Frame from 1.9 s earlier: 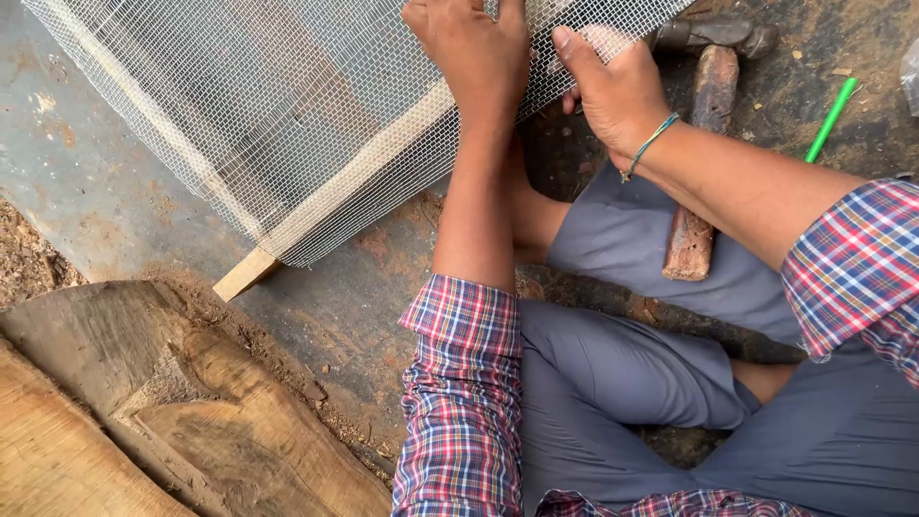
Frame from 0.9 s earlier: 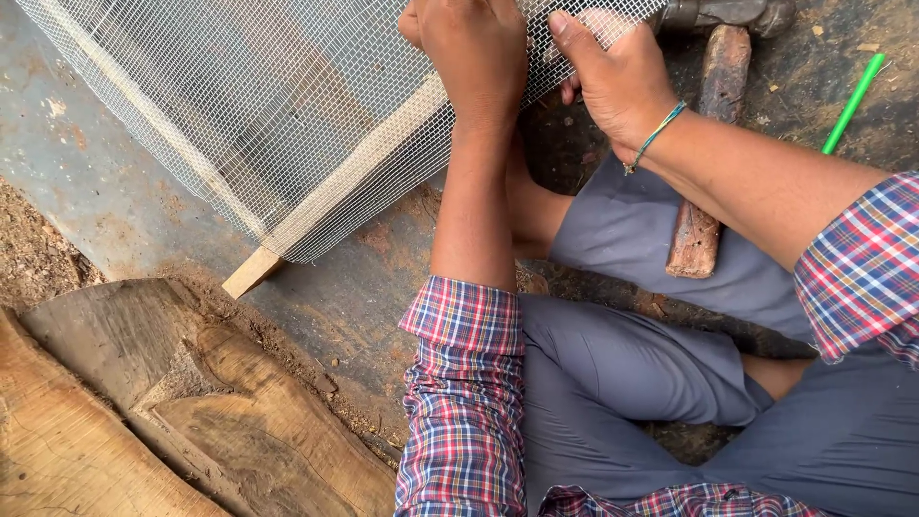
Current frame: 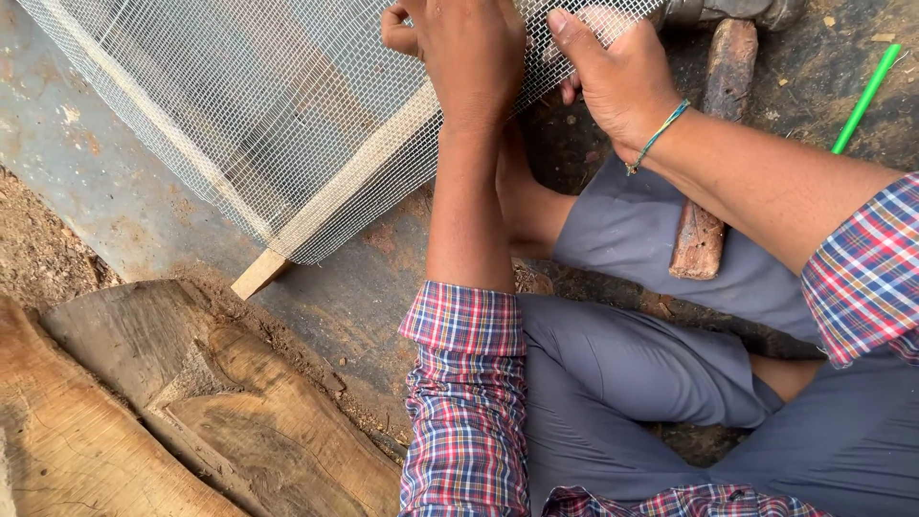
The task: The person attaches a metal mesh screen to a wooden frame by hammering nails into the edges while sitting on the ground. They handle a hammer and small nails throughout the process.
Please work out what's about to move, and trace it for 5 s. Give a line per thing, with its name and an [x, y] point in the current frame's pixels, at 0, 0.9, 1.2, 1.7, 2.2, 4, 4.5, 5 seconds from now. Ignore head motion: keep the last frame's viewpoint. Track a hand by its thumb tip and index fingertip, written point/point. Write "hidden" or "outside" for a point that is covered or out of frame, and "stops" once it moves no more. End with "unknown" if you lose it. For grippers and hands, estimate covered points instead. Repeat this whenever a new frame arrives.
wooden frame with wire mesh: [319, 93] [318, 90] [325, 89] [323, 91] [323, 89] [314, 113] [319, 124] [323, 127]
left hand: outside outside outside outside/[469, 6] outside unknown
right hand: [555, 20]/[548, 44] [548, 35]/[548, 73] [550, 33]/[551, 75] [547, 32]/[549, 75] [547, 34]/[553, 81] [542, 29]/[538, 54] [546, 41]/[541, 68] [541, 40]/[536, 62]

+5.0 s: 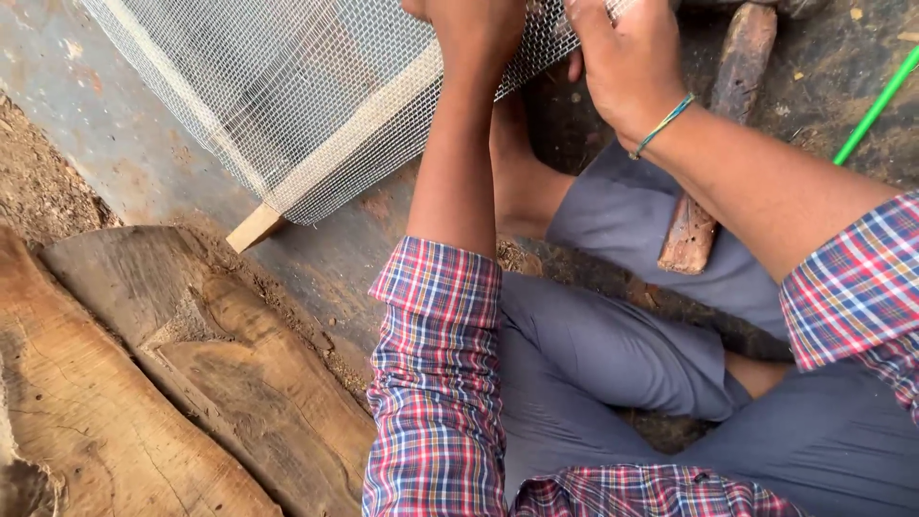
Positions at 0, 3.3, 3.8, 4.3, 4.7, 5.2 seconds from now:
wooden frame with wire mesh: [327, 75] [359, 82] [361, 76] [367, 67] [376, 67] [377, 58]
hammer with wooden handle: [729, 101] outside outside outside outside outside
left hand: outside/[474, 14] outside outside outside outside [572, 18]/outside
right hand: outside/[562, 15] outside unknown

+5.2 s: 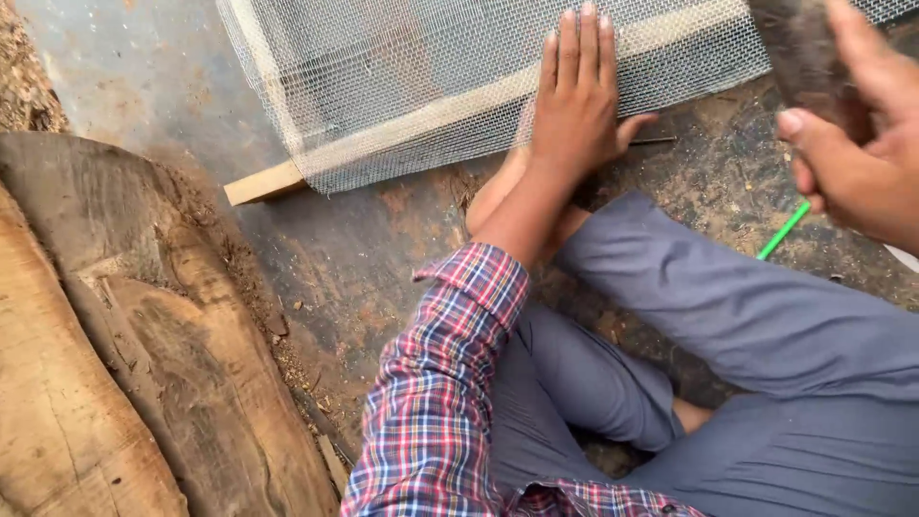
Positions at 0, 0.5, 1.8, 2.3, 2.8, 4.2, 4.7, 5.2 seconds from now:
wooden frame with wire mesh: [467, 72] [468, 85] [477, 54] [496, 54] [485, 58] [495, 34] [444, 3] [444, 3]
hammer with wooden handle: [804, 60] [703, 74] outside hidden hidden [771, 229] [784, 252] [784, 252]
left hand: [642, 107]/[599, 23] [598, 82]/[594, 42] [607, 78]/[597, 33] [612, 88]/[599, 48] [596, 93]/[587, 55] [590, 85]/[589, 40] unknown
right hand: [792, 116]/outside [716, 139]/[727, 48] [843, 95]/[846, 75] unknown

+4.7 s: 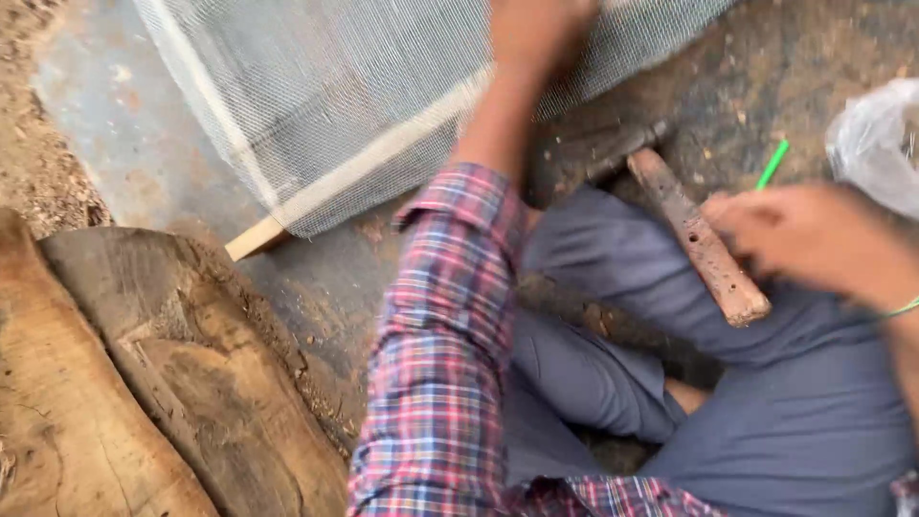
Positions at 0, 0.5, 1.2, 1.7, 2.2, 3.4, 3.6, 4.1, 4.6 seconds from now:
wooden frame with wire mesh: [395, 86] [395, 86] [406, 83] [402, 149] [402, 149] [344, 182] [358, 175] [371, 154] [358, 158]

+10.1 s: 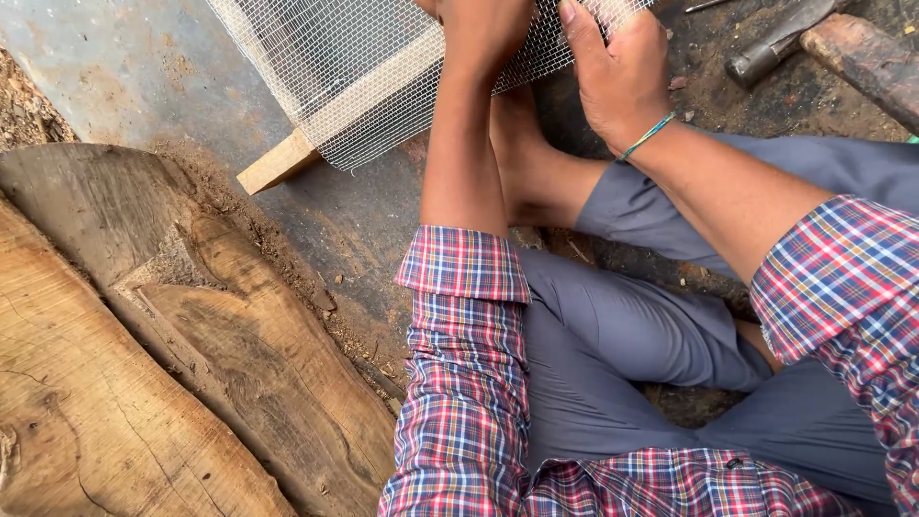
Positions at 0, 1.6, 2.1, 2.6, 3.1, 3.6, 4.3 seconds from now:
wooden frame with wire mesh: [388, 60] [433, 42] [425, 47] [469, 22] outside outside [473, 14]
hammer with wooden handle: [854, 57] outside outside outside outside outside [524, 18]
right hand: [569, 7]/[574, 39] [781, 31]/[794, 15] unknown

